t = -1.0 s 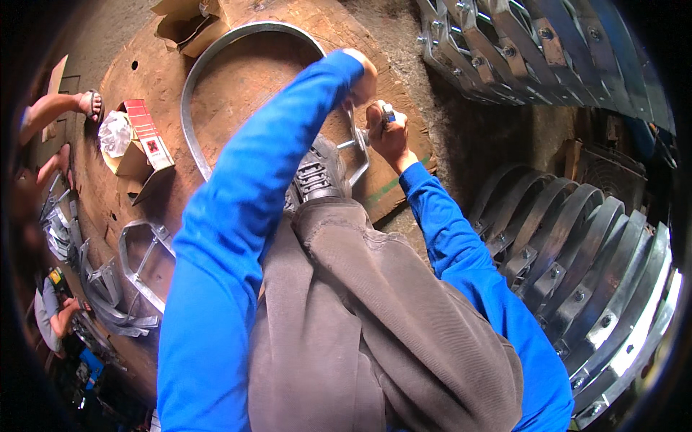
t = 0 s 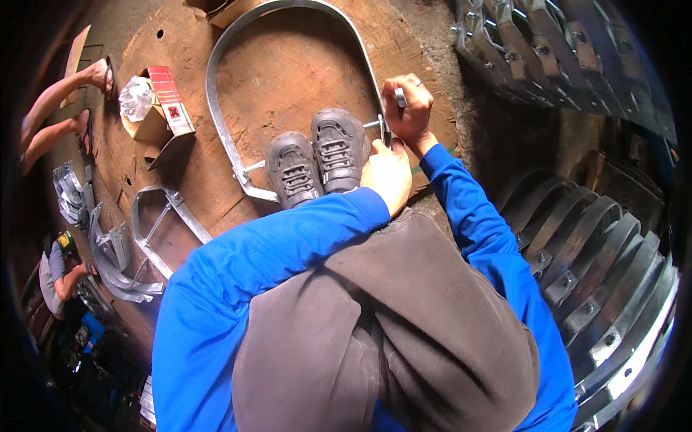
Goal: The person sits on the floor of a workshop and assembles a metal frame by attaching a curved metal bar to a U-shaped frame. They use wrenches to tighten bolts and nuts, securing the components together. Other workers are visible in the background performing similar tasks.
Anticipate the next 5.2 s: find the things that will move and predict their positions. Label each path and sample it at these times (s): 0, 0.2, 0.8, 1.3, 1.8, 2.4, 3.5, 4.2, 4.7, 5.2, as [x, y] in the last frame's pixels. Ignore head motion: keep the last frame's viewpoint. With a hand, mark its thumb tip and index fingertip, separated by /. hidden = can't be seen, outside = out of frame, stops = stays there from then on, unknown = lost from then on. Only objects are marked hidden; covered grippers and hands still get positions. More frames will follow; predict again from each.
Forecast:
long open-ended steel wrench: [399, 99] [398, 96] [414, 80] [451, 133] [422, 170] [436, 148] [415, 136] [408, 154] [445, 155] [426, 127]
slim silver wrench: [383, 132] [383, 134] [382, 136] [379, 144] [377, 134] [361, 150] [383, 151] [381, 151] [378, 148] [376, 148]
left hand: [401, 174]/[391, 150] [405, 174]/[395, 153] [399, 179]/[373, 146] [381, 174]/[375, 176] [380, 159]/[382, 165] [352, 173]/[355, 170] [387, 178]/[391, 173] [386, 172]/[390, 168] [381, 171]/[386, 163] [377, 168]/[380, 162]
right hand: [387, 79]/[393, 82] [374, 83]/[380, 81] [415, 6]/[412, 30] [490, 102]/[472, 110] [431, 196]/[427, 202] [453, 170]/[456, 166] [428, 154]/[435, 157] [421, 184]/[419, 172] [462, 180]/[463, 176] [440, 139]/[446, 139]

